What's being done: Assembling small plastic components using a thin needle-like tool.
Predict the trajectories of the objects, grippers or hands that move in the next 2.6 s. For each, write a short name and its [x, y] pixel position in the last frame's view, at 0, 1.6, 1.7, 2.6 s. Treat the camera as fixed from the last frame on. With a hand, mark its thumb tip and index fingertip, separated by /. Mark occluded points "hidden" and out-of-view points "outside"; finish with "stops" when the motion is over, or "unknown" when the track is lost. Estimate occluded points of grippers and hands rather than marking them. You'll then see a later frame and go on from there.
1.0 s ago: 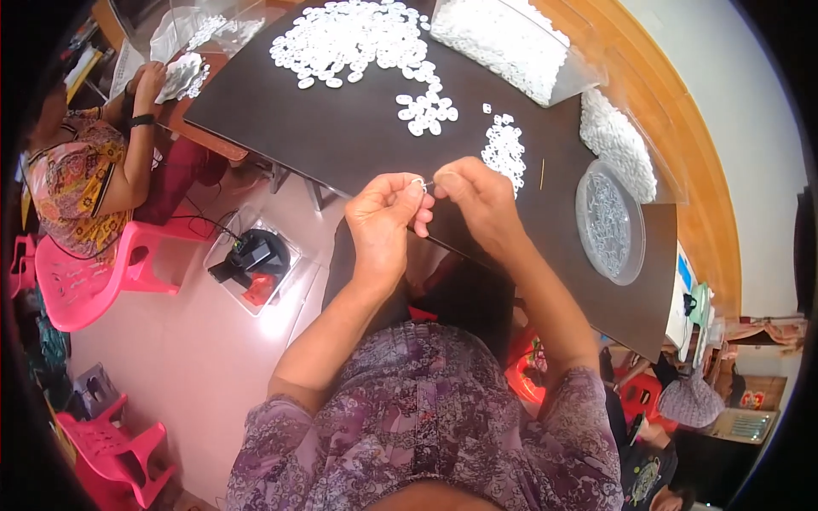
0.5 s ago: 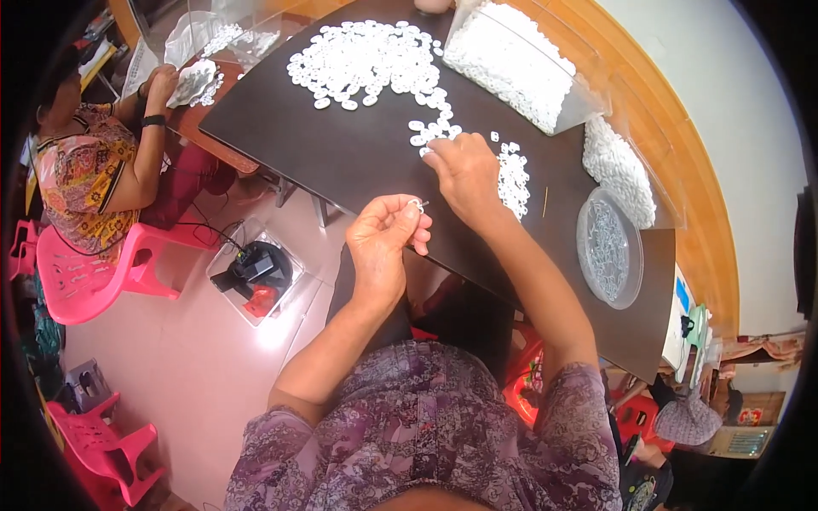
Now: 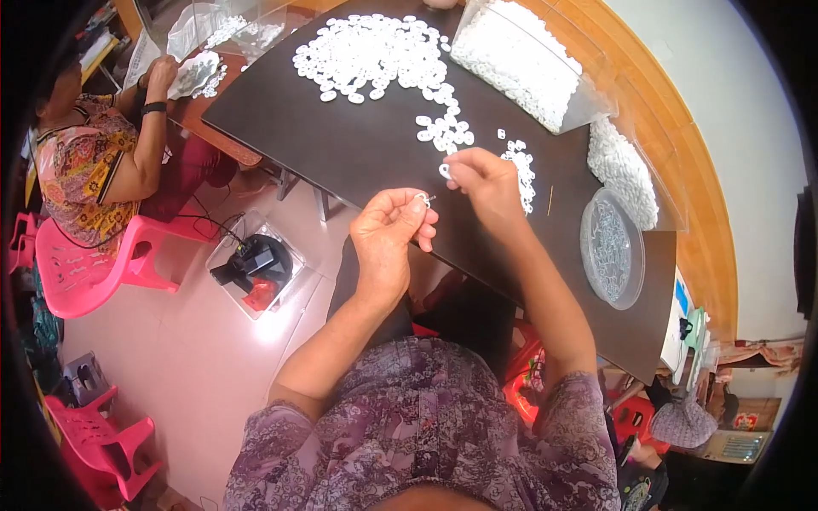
white oval plastic shell: [445, 170] [448, 202] stops
right hand: [453, 167]/[448, 162] [458, 204]/[453, 195] stops

